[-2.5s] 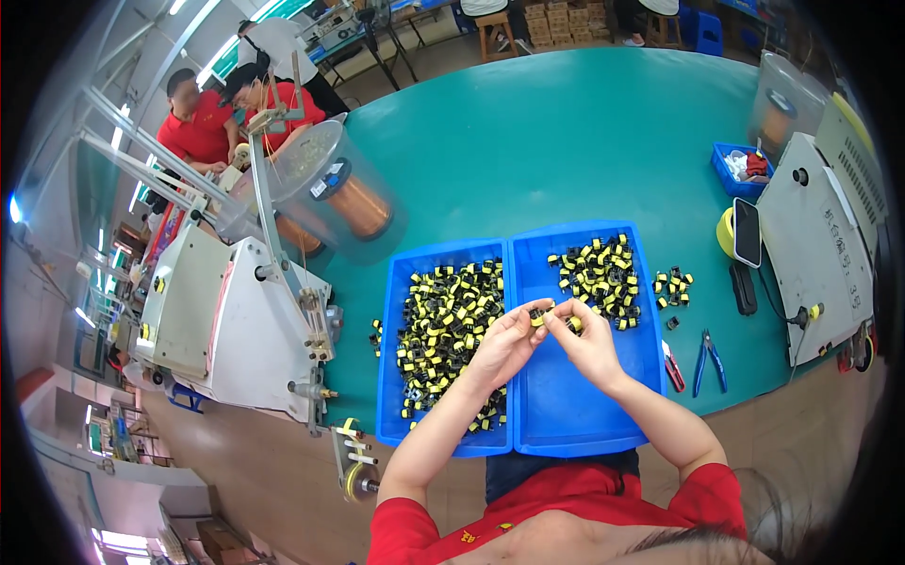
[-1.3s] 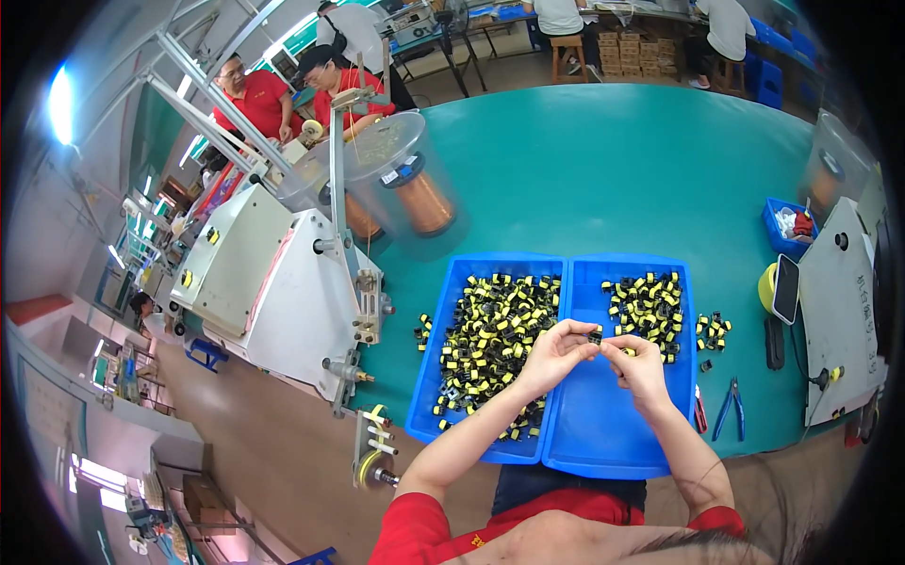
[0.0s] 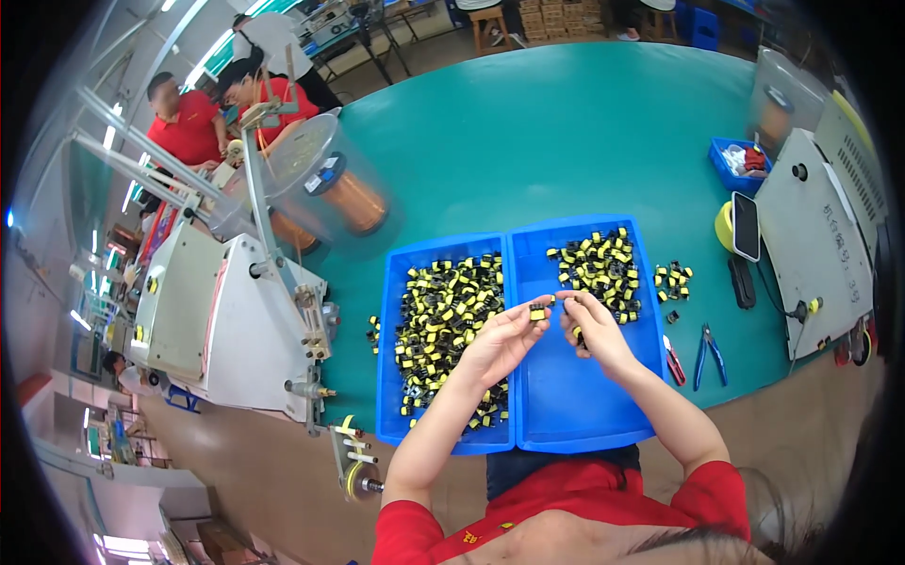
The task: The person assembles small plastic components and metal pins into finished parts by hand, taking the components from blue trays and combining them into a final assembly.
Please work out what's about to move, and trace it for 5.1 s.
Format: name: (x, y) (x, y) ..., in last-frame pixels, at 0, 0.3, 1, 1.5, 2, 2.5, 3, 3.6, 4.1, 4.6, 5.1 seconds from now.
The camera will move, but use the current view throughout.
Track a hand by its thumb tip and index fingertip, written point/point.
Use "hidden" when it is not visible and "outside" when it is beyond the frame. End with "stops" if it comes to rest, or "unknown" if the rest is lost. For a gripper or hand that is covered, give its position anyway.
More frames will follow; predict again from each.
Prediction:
yellow-taped black bobbin: (537, 312) (537, 314) (532, 313) (530, 317) (521, 325) (521, 329) (517, 334) (520, 336) (525, 348) (524, 357) hidden
yellow-taped black bobbin: hidden (565, 300) (560, 306) (555, 311) (543, 315) (531, 310) (524, 324) (523, 324) hidden hidden hidden
yellow-taped black bobbin: hidden hidden hidden hidden hidden (569, 320) (551, 317) (528, 305) hidden hidden hidden
yellow-taped black bobbin: (578, 335) (581, 332) (587, 325) (584, 328) (576, 335) (592, 340) (584, 349) (562, 303) (549, 313) (546, 323) hidden
left hand: (527, 311)/(545, 295) (527, 313)/(545, 299) (521, 313)/(532, 294) (539, 331)/(528, 304) (538, 320)/(537, 301) (526, 311)/(537, 291) (551, 325)/(543, 315) (512, 302)/(531, 307) (535, 314)/(537, 311) (529, 305)/(552, 322) (449, 339)/(431, 339)
right hand: (570, 300)/(558, 300) (567, 307)/(566, 289) (558, 319)/(569, 299) (557, 323)/(565, 304) (552, 330)/(558, 307) (574, 303)/(560, 301) (567, 306)/(549, 303) (567, 310)/(562, 287) (555, 325)/(555, 304) (549, 333)/(553, 310) (570, 314)/(571, 307)

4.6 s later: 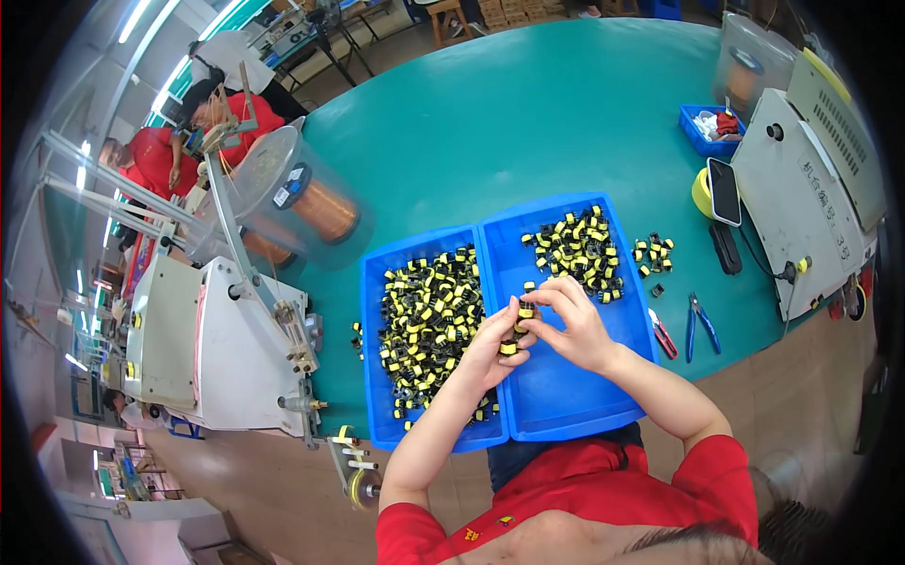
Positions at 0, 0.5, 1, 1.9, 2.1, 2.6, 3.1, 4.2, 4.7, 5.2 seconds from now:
handful of yellow-taped black bobbins: hidden hidden hidden (550, 279) (548, 284) (543, 288) (540, 296) (544, 307) (557, 333) (565, 329)
left hand: (507, 295)/(533, 309) (431, 338)/(413, 340) (449, 384)/(431, 377) (451, 384)/(445, 381) (450, 385)/(445, 382) (450, 387)/(446, 384) (452, 388)/(446, 384) (508, 340)/(494, 319) (530, 323)/(523, 302) (491, 320)/(507, 306)
right hand: (530, 321)/(532, 297) (551, 299)/(552, 291) (528, 260)/(540, 235) (533, 308)/(533, 278) (531, 312)/(534, 281) (523, 317)/(518, 290) (528, 317)/(520, 298) (538, 275)/(527, 292) (559, 296)/(538, 310) (568, 291)/(549, 308)

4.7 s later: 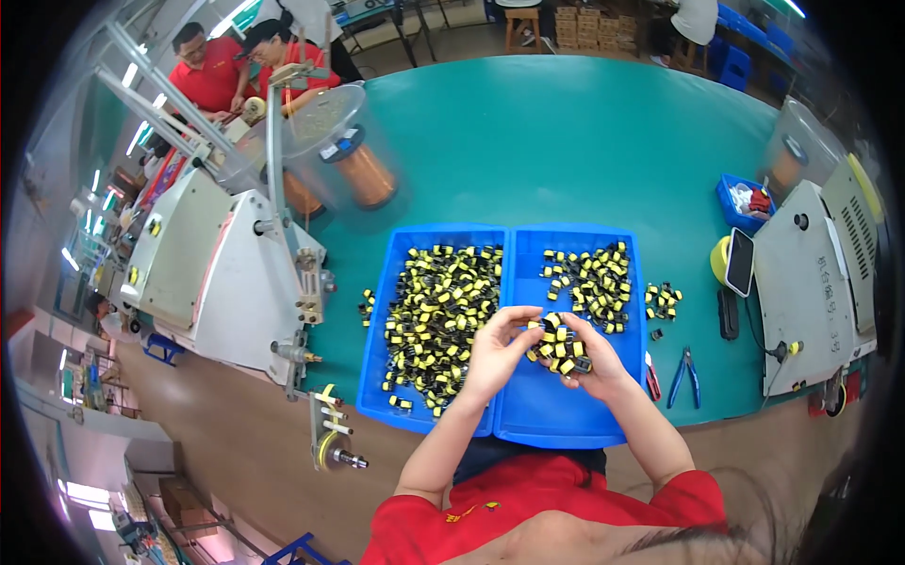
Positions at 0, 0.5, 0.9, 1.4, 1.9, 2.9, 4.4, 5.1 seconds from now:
yellow-taped black bobbin: (534, 326) (519, 323) (521, 326) (520, 339) (512, 346) (512, 356) (509, 359) hidden
left hand: (538, 330)/(536, 310) (505, 319)/(521, 309) (511, 324)/(522, 312) (548, 349)/(540, 318) (512, 321)/(529, 309) (514, 319)/(531, 318) (516, 321)/(532, 318) (551, 346)/(547, 327)
right hand: (570, 313)/(548, 321) (579, 311)/(558, 322) (575, 313)/(561, 322) (564, 322)/(550, 331) (584, 307)/(562, 316) (593, 303)/(561, 308) (571, 316)/(549, 335) (567, 319)/(540, 330)

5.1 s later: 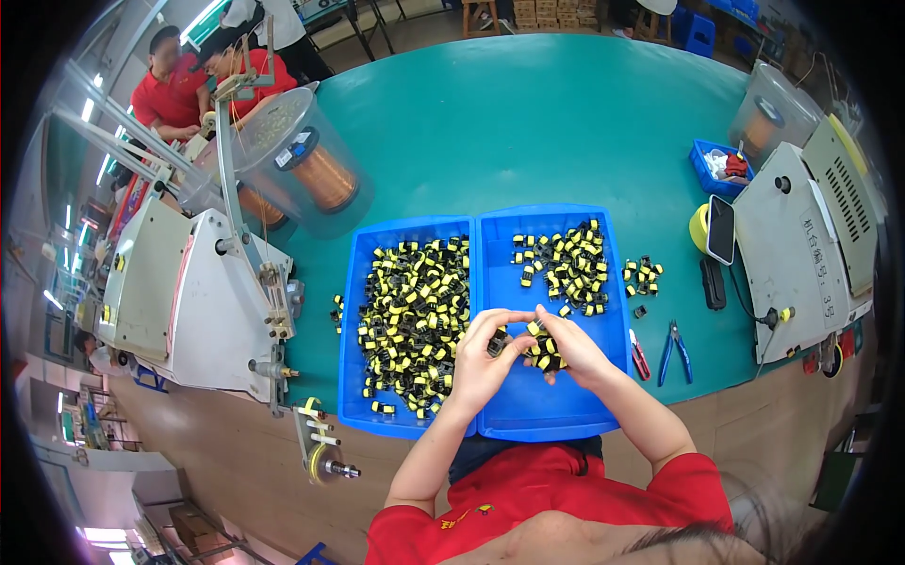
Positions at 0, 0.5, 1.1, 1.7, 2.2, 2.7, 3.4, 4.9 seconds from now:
yellow-taped black bobbin: hidden hidden hidden (529, 325) (496, 311) (495, 318) (485, 325) (492, 344)
left hand: (527, 337)/(521, 318) (491, 319)/(505, 305) (418, 340)/(409, 327) (522, 326)/(511, 298) (482, 313)/(495, 295) (484, 324)/(490, 301) (495, 330)/(482, 310) (494, 326)/(502, 310)
right hand: (541, 307)/(516, 320) (547, 310)/(522, 316) (536, 317)/(519, 315) (529, 332)/(516, 305) (550, 315)/(528, 305) (546, 302)/(526, 307) (535, 313)/(515, 315) (534, 318)/(522, 309)

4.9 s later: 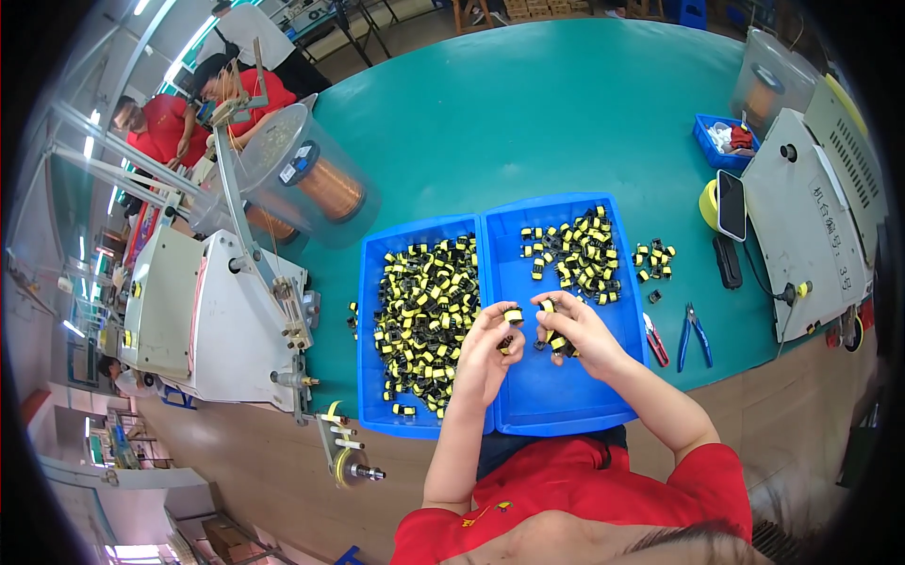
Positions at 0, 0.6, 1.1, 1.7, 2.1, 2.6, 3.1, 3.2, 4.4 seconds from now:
left hand: (505, 322)/(513, 305) (491, 315)/(513, 305) (525, 326)/(514, 314) (493, 311)/(508, 298) (497, 315)/(514, 306) (532, 331)/(526, 312) (493, 313)/(516, 306) (489, 312)/(514, 308) (472, 334)/(462, 328)
right hand: (546, 311)/(534, 303) (541, 331)/(524, 296) (534, 342)/(519, 305) (562, 299)/(535, 306) (563, 286)/(530, 306) (548, 303)/(532, 349) (557, 299)/(534, 302) (558, 297)/(528, 302) (551, 302)/(534, 317)

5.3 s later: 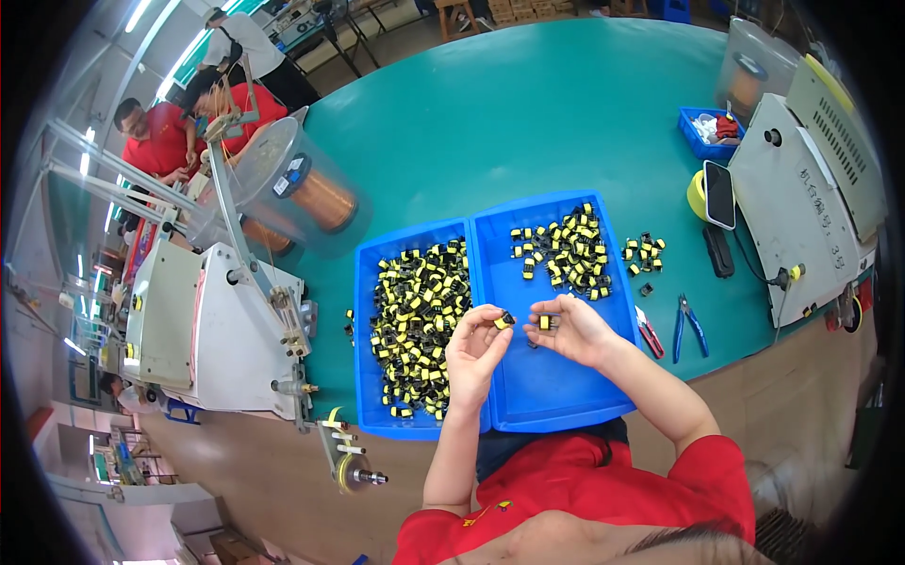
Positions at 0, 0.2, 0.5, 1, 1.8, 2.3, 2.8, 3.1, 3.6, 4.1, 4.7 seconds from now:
yellow-taped black bobbin: (503, 321) (501, 325) (502, 334) (503, 334) (500, 350) (496, 357) hidden hidden hidden hidden hidden
yellow-taped black bobbin: (546, 323) (539, 313) (531, 313) (529, 318) (512, 323) (503, 333) (420, 342) (462, 335) (511, 310) (513, 315) (516, 321)
left hand: (508, 334)/(498, 313) (501, 333)/(491, 311) (489, 333)/(499, 316) (489, 334)/(501, 317) (498, 328)/(504, 316) (489, 331)/(507, 316) (418, 350)/(414, 338) (463, 338)/(462, 315) (510, 316)/(505, 292) (517, 326)/(507, 307) (515, 326)/(511, 309)
right hand: (550, 302)/(532, 308) (544, 309)/(529, 305) (538, 304)/(521, 309) (539, 300)/(516, 315) (523, 327)/(511, 311) (529, 315)/(513, 318) (526, 316)/(514, 321) (525, 320)/(512, 317) (528, 318)/(525, 301) (528, 320)/(520, 310) (528, 329)/(533, 322)

